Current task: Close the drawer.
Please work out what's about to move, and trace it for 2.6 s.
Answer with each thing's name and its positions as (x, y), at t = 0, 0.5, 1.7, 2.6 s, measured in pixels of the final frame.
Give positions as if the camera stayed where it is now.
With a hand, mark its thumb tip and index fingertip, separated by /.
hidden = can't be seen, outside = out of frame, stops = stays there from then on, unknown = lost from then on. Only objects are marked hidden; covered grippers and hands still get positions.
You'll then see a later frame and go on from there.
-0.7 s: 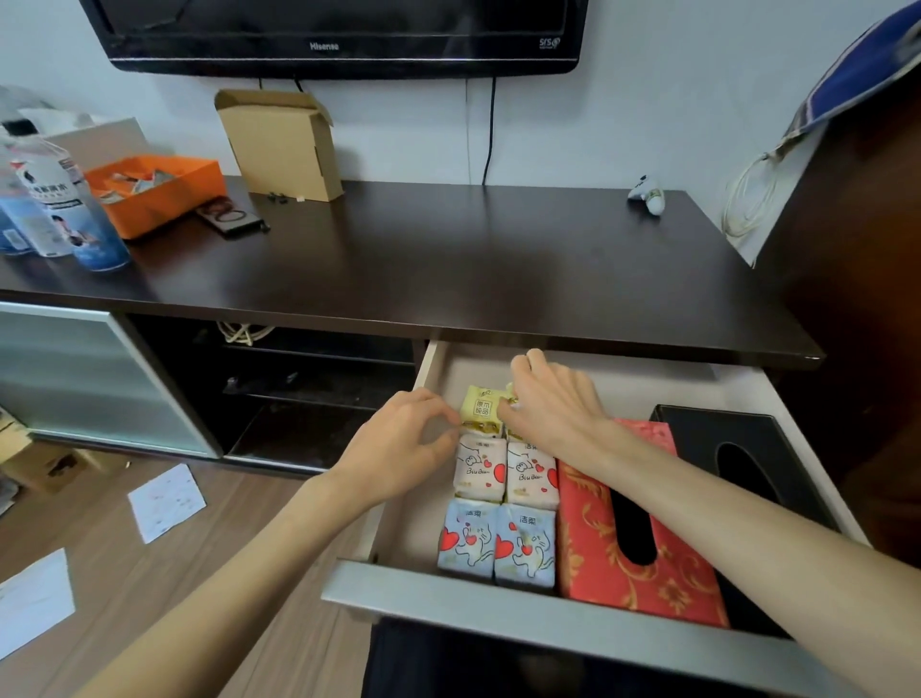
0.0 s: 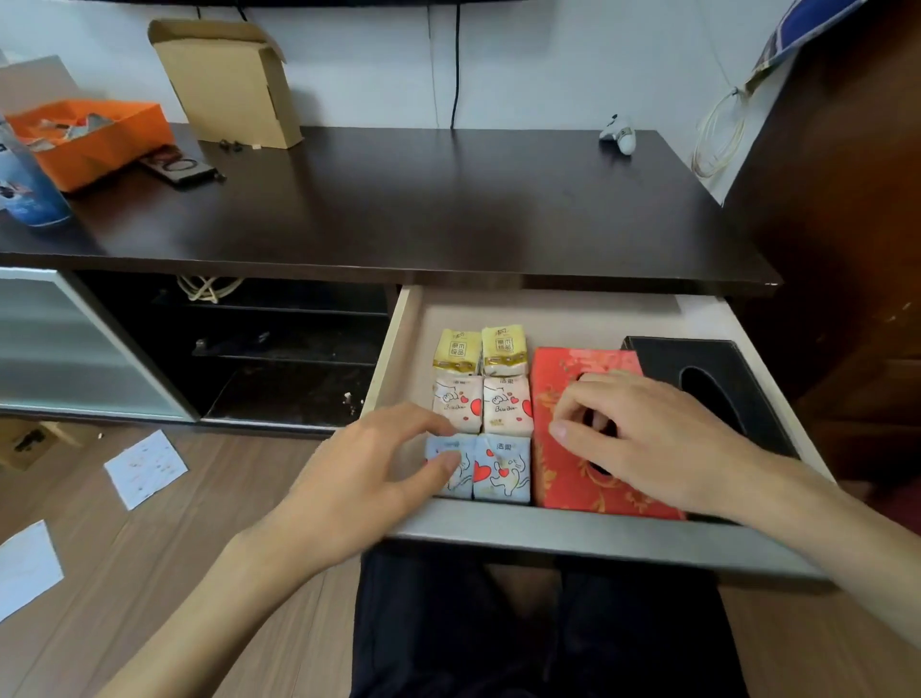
wooden drawer with silver handle: (590, 432) (603, 451) (583, 352) (561, 326)
left hand: (456, 451)/(453, 427) (490, 541)/(447, 476) (436, 438)/(400, 387) (455, 346)/(418, 302)
right hand: (554, 422)/(564, 436) (656, 553)/(690, 476) (676, 446)/(744, 418) (645, 334)/(710, 316)

